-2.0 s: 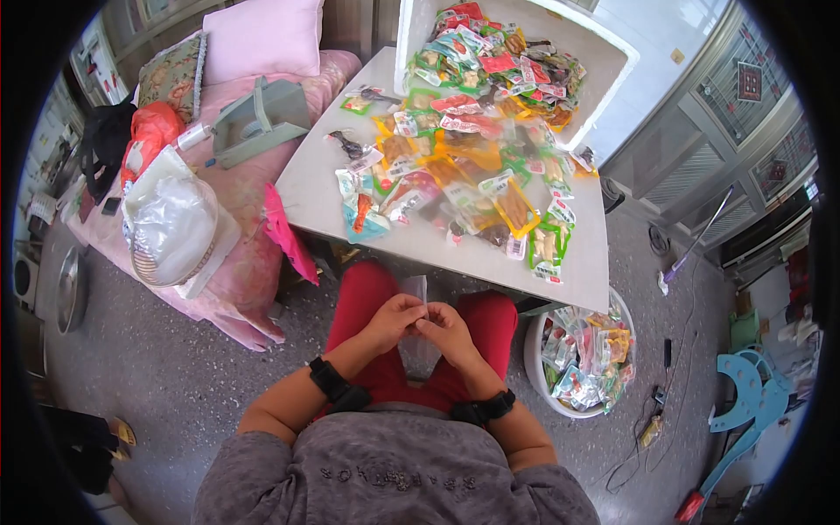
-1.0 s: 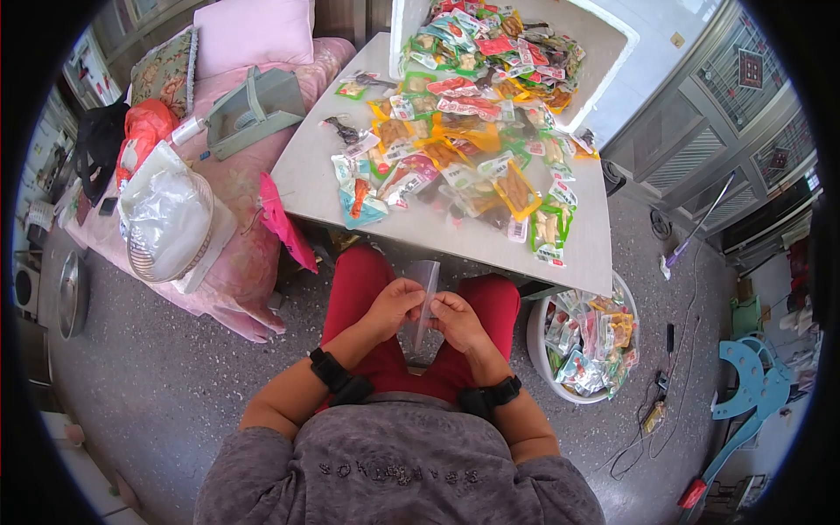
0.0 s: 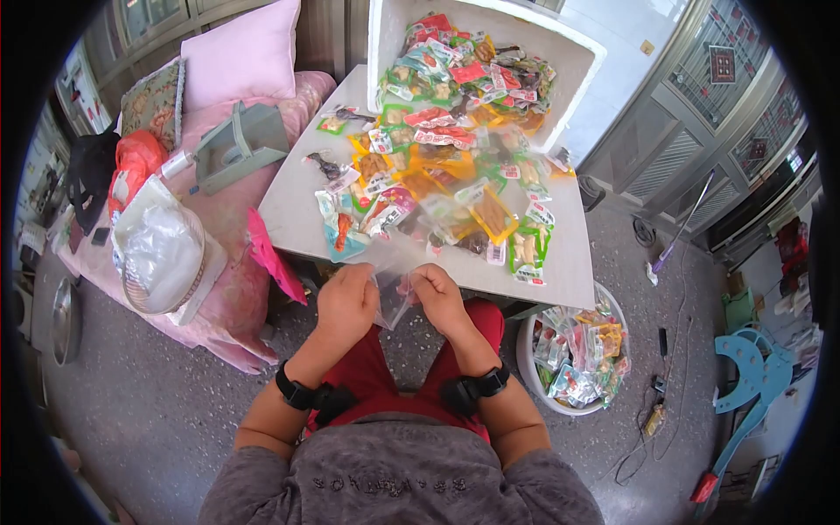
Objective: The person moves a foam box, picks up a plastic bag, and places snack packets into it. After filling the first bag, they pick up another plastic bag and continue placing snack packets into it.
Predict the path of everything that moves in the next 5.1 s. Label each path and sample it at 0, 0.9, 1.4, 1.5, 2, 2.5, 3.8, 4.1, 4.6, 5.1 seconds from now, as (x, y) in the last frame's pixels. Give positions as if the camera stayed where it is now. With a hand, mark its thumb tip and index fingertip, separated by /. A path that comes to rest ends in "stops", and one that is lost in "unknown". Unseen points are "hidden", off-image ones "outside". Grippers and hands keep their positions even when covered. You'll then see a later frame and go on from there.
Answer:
clear zip plastic bag: (391, 276) (376, 223) (375, 225) (376, 226) (376, 230) (372, 234) (374, 237) (372, 237) (366, 242) (371, 244)
yellow snack packet: (488, 211) (483, 214) (482, 217) (472, 198) (450, 236) (450, 245) (397, 245) (368, 237) (359, 241) (362, 243)
yellow snack packet: (449, 218) (449, 218) (449, 218) (449, 218) (449, 218) (449, 218) (449, 218) (449, 218) (453, 218) (475, 242)
left hand: (368, 283)/(369, 270) (401, 233)/(397, 233) (403, 233)/(398, 234) (403, 234)/(399, 234) (413, 236)/(406, 233) (406, 236)/(403, 234) (408, 239)/(402, 239) (411, 233)/(405, 233) (403, 234)/(400, 233) (405, 237)/(403, 236)
right hand: (412, 278)/(407, 283) (476, 188)/(468, 176) (500, 184)/(501, 181) (512, 189)/(512, 187) (493, 233)/(494, 232) (486, 242)/(485, 243) (431, 254)/(430, 250) (405, 240)/(403, 239) (447, 240)/(448, 231) (504, 269)/(503, 261)

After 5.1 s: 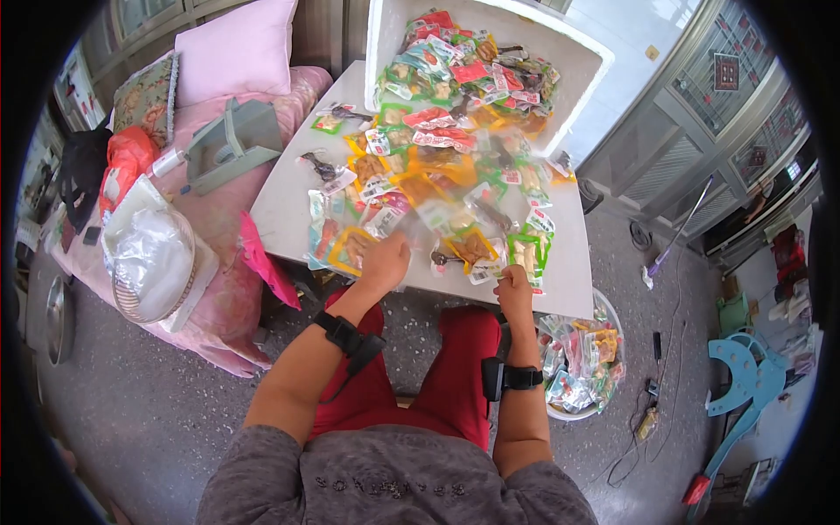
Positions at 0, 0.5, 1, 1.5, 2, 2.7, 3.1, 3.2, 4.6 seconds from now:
yellow snack packet: (475, 252) (466, 246) (483, 254) (480, 258) (461, 257) (453, 257) (461, 253) (461, 253) (403, 239)
right hand: (504, 280)/(503, 271) (487, 255)/(483, 260) (503, 272)/(506, 261) (518, 263)/(515, 255) (498, 255)/(495, 242) (482, 282)/(477, 275) (492, 265)/(498, 264) (487, 264)/(494, 263) (435, 240)/(430, 234)

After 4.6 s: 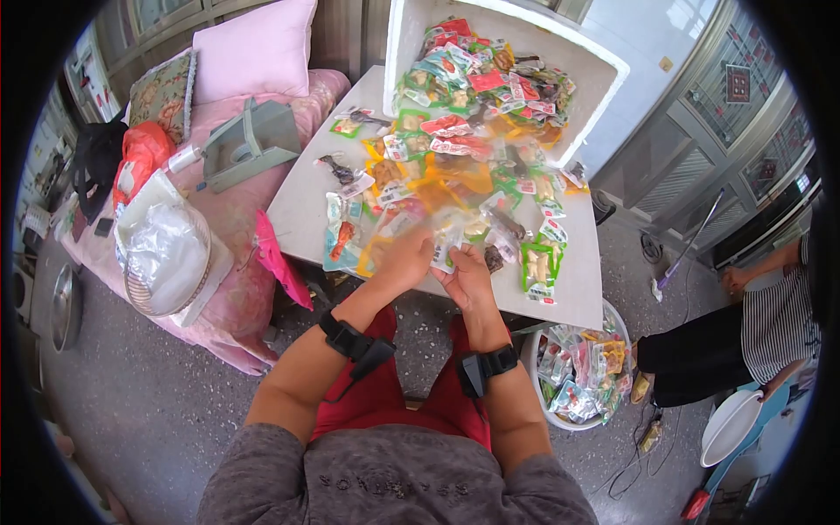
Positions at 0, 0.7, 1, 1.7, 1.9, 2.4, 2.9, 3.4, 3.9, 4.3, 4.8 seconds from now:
clear zip plastic bag: (392, 247) (385, 254) (384, 253) (384, 257) (389, 257) (378, 257) (383, 255) (378, 256) (385, 261) (389, 242) (412, 228)
yellow snack packet: (375, 255) (370, 258) (370, 257) (371, 261) (371, 260) (357, 260) (355, 263) hidden hidden hidden hidden
yellow snack packet: (444, 205) (444, 202) (446, 202) (465, 264) (445, 260) (419, 253) (399, 250) (381, 249) (384, 257) (383, 242) (402, 225)
left hand: (430, 241)/(428, 240) (423, 241)/(419, 239) (420, 242)/(421, 243) (423, 241)/(419, 238) (427, 242)/(423, 240) (426, 248)/(419, 248) (432, 257)/(425, 257) (430, 261)/(424, 254) (349, 287)/(352, 264) (355, 252)/(355, 248) (374, 241)/(376, 239)
right hand: (452, 247)/(447, 241) (461, 221)/(469, 225) (462, 210)/(462, 208) (496, 262)/(493, 248) (475, 257)/(470, 244) (445, 250)/(439, 238) (419, 256)/(416, 247) (422, 252)/(414, 245) (406, 312)/(420, 295) (434, 255)/(432, 257) (468, 240)/(467, 240)

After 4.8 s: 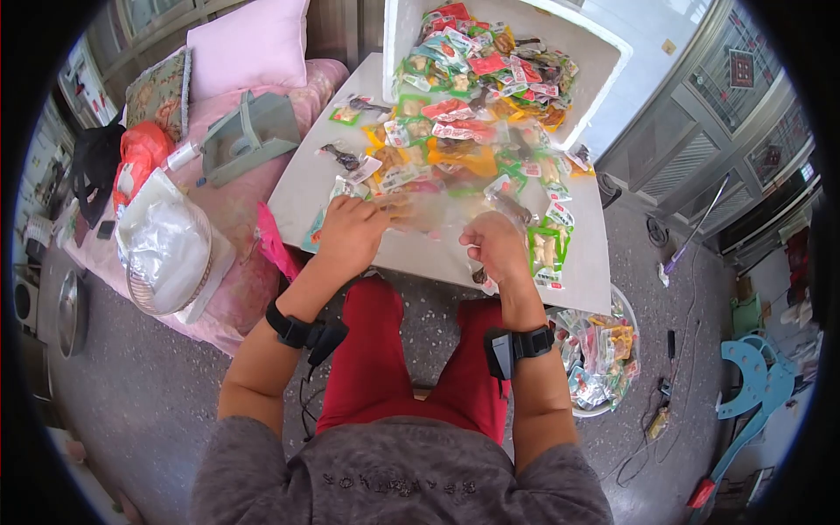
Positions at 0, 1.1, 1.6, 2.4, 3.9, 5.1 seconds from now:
clear zip plastic bag: (415, 214) (415, 254) (428, 272) (418, 316) (406, 307) (426, 318)
yellow snack packet: (404, 211) (412, 258) (424, 280) (414, 328) (401, 317) (414, 334)
left hand: (376, 228)/(378, 226) (444, 211)/(445, 211) (402, 249)/(400, 250) (388, 290)/(392, 296) (367, 290)/(374, 288) (397, 313)/(407, 304)
right hand: (473, 224)/(472, 224) (457, 273)/(458, 269) (482, 299)/(482, 292) (464, 326)/(465, 321) (428, 315)/(422, 303) (458, 328)/(445, 318)

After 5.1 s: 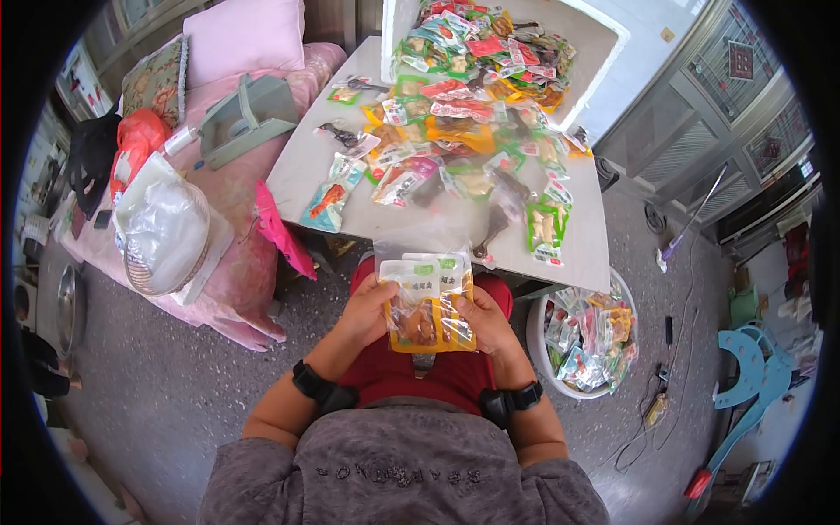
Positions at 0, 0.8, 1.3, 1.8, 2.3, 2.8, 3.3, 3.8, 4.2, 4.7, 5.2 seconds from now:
clear zip plastic bag: (425, 293) (522, 312) (584, 377) (608, 342) (607, 316) stops
yellow snack packet: (413, 306) (519, 322) (579, 378) (605, 342) (606, 315) (606, 315) hidden hidden hidden hidden hidden
left hand: (397, 283)/(407, 275) (412, 303)/(418, 301) (399, 298)/(406, 296) (403, 297)/(413, 293) (408, 295)/(417, 291) (393, 297)/(401, 294) (299, 261)/(304, 256) (177, 249)/(173, 243) (186, 247)/(182, 245) (186, 240)/(183, 241) (180, 241)/(180, 243)
right hand: (458, 298)/(445, 289) (550, 329)/(542, 309) (587, 387)/(585, 380) (615, 353)/(613, 347) (595, 331)/(594, 329) (559, 310)/(557, 310) (509, 311)/(509, 306) (506, 306)/(506, 302) stops

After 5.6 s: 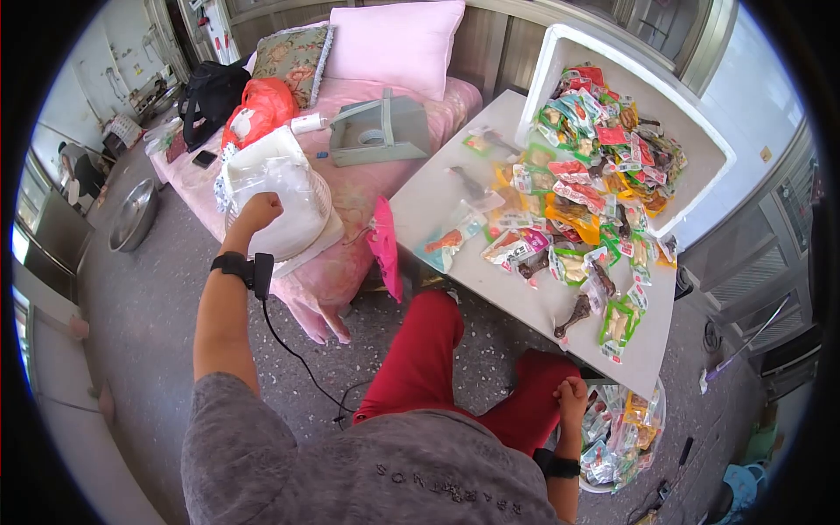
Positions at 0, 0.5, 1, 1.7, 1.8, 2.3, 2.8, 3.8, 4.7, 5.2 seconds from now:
clear zip plastic bag: hidden hidden (275, 199) (279, 201) (279, 202) (284, 199) (292, 170) (514, 323) (518, 334) (513, 345)
left hand: (280, 209)/(276, 210) (273, 205)/(275, 208) (269, 207)/(269, 206) (278, 214)/(279, 212) (277, 214)/(277, 213) (263, 193)/(264, 190) (260, 168)/(254, 170) (522, 306)/(522, 306) (520, 325)/(521, 322) (514, 345)/(519, 335)
right hand: (565, 382)/(566, 380) (565, 382)/(566, 380) (565, 382)/(566, 379) (565, 382)/(566, 379) (565, 382)/(566, 379) (565, 382)/(566, 379) (565, 382)/(565, 379) (526, 327)/(526, 316) (526, 332)/(523, 323) (521, 341)/(521, 327)

